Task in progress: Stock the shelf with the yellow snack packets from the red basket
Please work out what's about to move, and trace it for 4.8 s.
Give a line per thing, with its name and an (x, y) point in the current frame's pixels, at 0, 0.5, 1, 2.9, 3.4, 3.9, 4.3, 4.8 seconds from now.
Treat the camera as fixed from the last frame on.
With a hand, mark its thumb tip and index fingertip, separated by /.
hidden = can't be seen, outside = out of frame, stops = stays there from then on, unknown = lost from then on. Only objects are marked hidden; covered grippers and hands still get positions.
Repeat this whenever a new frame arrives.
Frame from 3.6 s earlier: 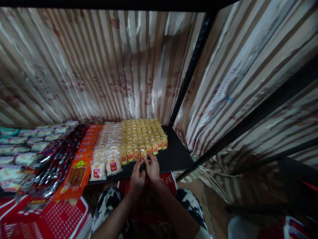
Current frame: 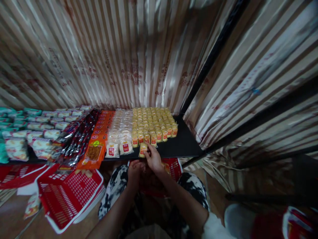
yellow snack packet: (143, 150) (136, 144) stops
yellow snack packet: hidden hidden hidden hidden hidden (155, 166) (152, 159) (144, 146)
left hand: (143, 162)/(139, 161) (136, 155)/(135, 152) (134, 154)/(136, 149) unknown
right hand: (146, 152)/(144, 143) (139, 146)/(139, 137) (139, 147)/(138, 144) unknown

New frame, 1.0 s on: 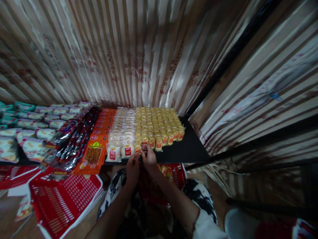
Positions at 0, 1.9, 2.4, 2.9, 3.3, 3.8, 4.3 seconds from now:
yellow snack packet: hidden hidden hidden (160, 172) (157, 165) (148, 149) (146, 146)

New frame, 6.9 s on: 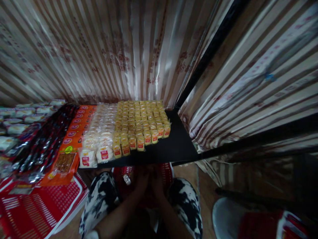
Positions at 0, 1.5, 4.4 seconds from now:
left hand: (149, 170)/(150, 169) (130, 164)/(132, 155) unknown
right hand: (152, 170)/(150, 167) (137, 155)/(136, 149) (149, 181)/(146, 174)

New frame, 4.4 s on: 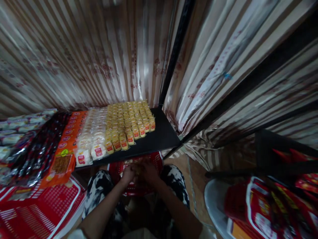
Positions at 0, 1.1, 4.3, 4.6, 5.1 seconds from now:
yellow snack packet: (138, 169) (139, 138) stops
right hand: (141, 170)/(138, 165) (139, 142)/(141, 137) unknown

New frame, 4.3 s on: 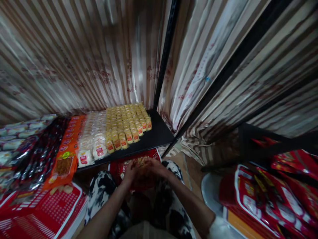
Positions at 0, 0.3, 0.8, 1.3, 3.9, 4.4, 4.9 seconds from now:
yellow snack packet: (142, 163) (141, 165) (142, 163) (146, 145) (141, 133) stops
left hand: (139, 166)/(139, 162) (139, 164)/(138, 163) (139, 165)/(137, 159) (142, 147)/(140, 139) unknown

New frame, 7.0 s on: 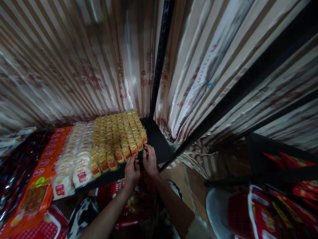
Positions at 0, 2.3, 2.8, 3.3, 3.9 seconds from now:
yellow snack packet: hidden (132, 190) (143, 178) (153, 160) (147, 142)
left hand: (136, 164)/(139, 156) (132, 183)/(133, 191) (139, 179)/(138, 179) (151, 167)/(150, 165) (149, 156)/(149, 156)
right hand: (146, 152)/(143, 145) (137, 192)/(133, 185) (150, 184)/(148, 175) (156, 163)/(158, 158) (149, 144)/(147, 136)

